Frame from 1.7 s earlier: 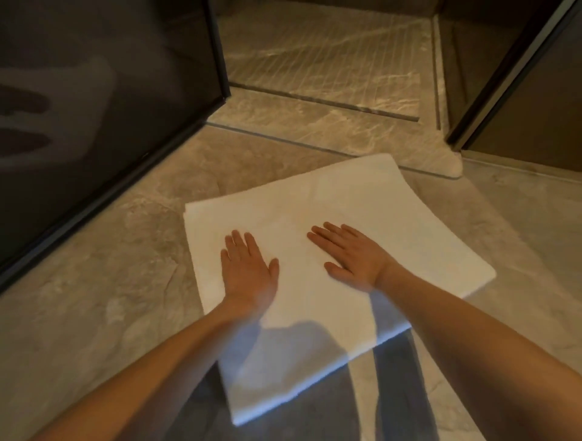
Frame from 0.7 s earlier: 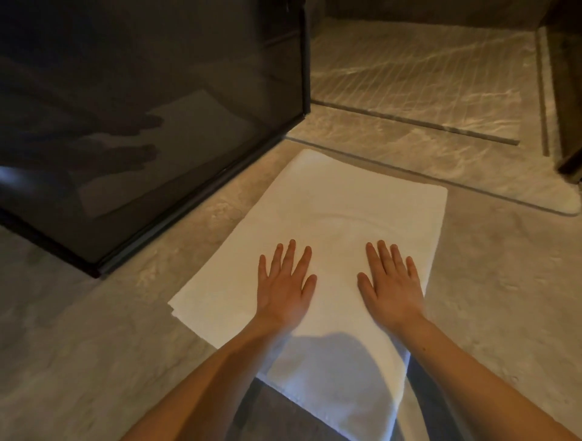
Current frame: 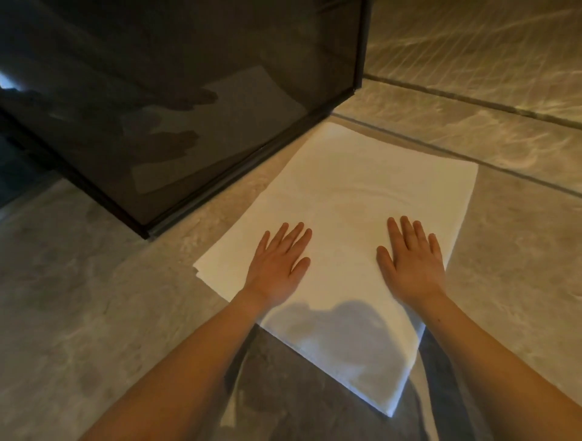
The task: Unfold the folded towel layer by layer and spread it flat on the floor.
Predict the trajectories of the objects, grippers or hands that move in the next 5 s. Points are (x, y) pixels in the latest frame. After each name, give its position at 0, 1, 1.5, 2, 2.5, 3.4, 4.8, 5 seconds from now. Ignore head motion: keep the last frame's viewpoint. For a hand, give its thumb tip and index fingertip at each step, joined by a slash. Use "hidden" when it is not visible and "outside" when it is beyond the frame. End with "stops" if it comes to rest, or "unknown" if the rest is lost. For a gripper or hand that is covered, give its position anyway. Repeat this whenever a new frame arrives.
white towel: (344, 250) (343, 245) (344, 246) (344, 240) (345, 253) (439, 293) (480, 318) (474, 313)
left hand: (306, 256)/(309, 228) (264, 225)/(248, 210) (262, 216)/(273, 212) (281, 223)/(292, 206) (325, 236)/(338, 203) outside outside outside
right hand: (383, 247)/(395, 219) (383, 247)/(396, 220) (366, 228)/(374, 210) (299, 188)/(304, 176) (346, 183)/(350, 140) outside outside outside

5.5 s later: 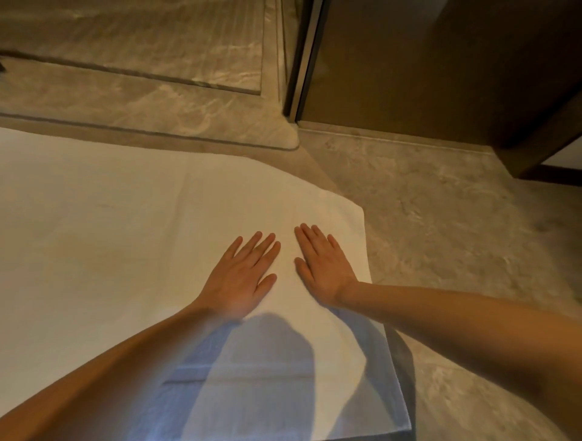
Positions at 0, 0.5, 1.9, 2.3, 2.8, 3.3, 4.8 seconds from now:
white towel: (168, 273) (169, 269) (168, 266) (168, 267) (167, 269) (160, 265) (158, 229)
left hand: (273, 273)/(274, 244) (273, 273)/(275, 244) (272, 273)/(275, 243) (271, 274)/(275, 244) (273, 274)/(276, 244) (271, 272)/(274, 241) (43, 179)/(34, 153)
right hand: (297, 258)/(297, 229) (344, 186)/(345, 192) (344, 217)/(341, 199) (317, 224)/(316, 200) (320, 238)/(317, 212) (327, 342)/(324, 303) (66, 186)/(78, 158)

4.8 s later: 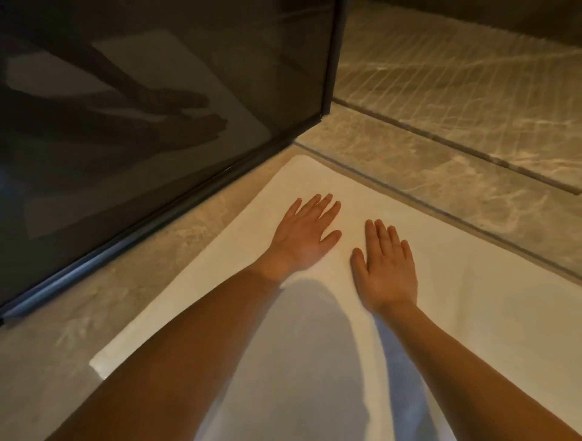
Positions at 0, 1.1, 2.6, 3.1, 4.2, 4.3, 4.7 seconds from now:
white towel: (436, 346) (438, 326) (414, 378) (417, 383) (401, 347) (399, 344) (395, 344)
left hand: (337, 231)/(337, 201) (317, 185)/(312, 158) (232, 276)/(238, 241) (184, 329)/(191, 284) (366, 283)/(381, 254) (366, 284)/(378, 251) (366, 282)/(371, 252)
right hand: (358, 249)/(372, 221) (356, 240)/(369, 213) (339, 328)/(362, 291) (338, 326)/(361, 290) (476, 346)/(503, 321) (503, 363)/(533, 338) (370, 241)/(373, 217)

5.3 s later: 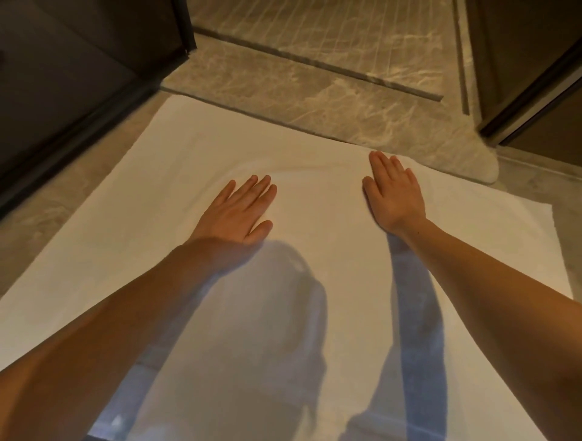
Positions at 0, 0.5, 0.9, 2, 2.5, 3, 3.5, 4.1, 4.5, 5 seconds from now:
white towel: (314, 273) (315, 268) (321, 270) (322, 266) (324, 273) (319, 268) (322, 263) (305, 270) (306, 267) (325, 281)
left hand: (267, 218)/(272, 183) (285, 179)/(286, 149) (277, 176)/(279, 148) (215, 134)/(212, 112) (254, 176)/(259, 150) (258, 183)/(264, 157) (261, 184)/(264, 156) (255, 239)/(262, 201) (254, 230)/(262, 200) (224, 295)/(233, 255)
right hand: (370, 177)/(376, 154) (355, 178)/(369, 152) (290, 172)/(302, 148) (290, 174)/(304, 147) (286, 178)/(299, 151) (303, 177)/(312, 150) (397, 207)/(409, 184) (242, 224)/(255, 193) (385, 284)/(406, 253) (296, 280)/(317, 242)

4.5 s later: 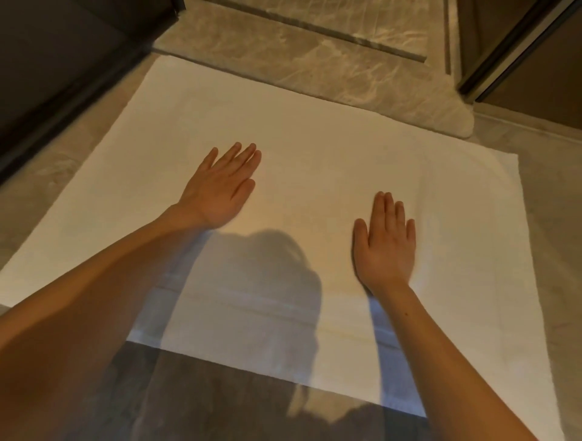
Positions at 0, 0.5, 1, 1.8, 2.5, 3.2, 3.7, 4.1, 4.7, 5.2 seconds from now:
white towel: (296, 211) (311, 219) (302, 221) (319, 235) (306, 224) stops
left hand: (248, 178)/(255, 153) (223, 231)/(230, 199) (225, 232)/(230, 199) (318, 306)/(323, 264) (386, 282)/(386, 243) (389, 281)/(386, 242) (387, 227)/(391, 195) (382, 225)/(382, 193) (414, 190)/(402, 176) (410, 193)/(405, 162)
right hand: (365, 222)/(384, 197) (286, 217)/(304, 185) (370, 288)/(390, 255) (490, 368)/(514, 336) (437, 299)/(450, 265) (423, 253)/(426, 223) (504, 277)/(517, 251) (396, 218)/(396, 189) (495, 215)/(510, 194) (451, 188)/(454, 163)

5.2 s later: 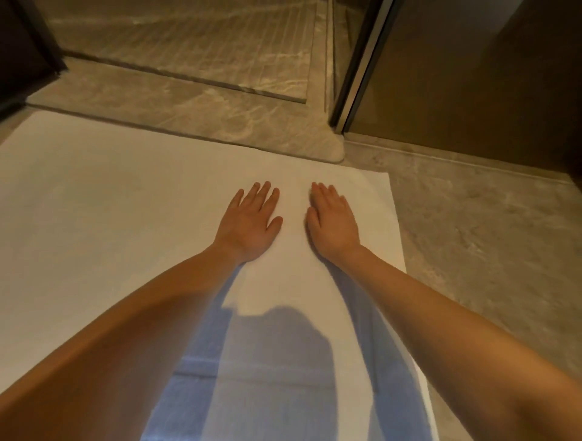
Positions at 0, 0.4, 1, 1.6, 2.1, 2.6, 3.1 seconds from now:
white towel: (173, 259) (176, 258) (175, 256) (168, 253) (168, 258) (156, 258) (177, 259)
left hand: (279, 216)/(275, 187) (278, 215)/(273, 187) (277, 217)/(273, 188) (248, 272)/(251, 238) (229, 318)/(238, 276) (217, 323)/(226, 280) (191, 356)/(200, 305)
right hand: (314, 207)/(318, 184) (309, 188)/(309, 169) (331, 222)/(340, 201) (277, 264)/(288, 232) (278, 264)/(289, 233) (234, 319)/(249, 280) (223, 353)/(242, 309)

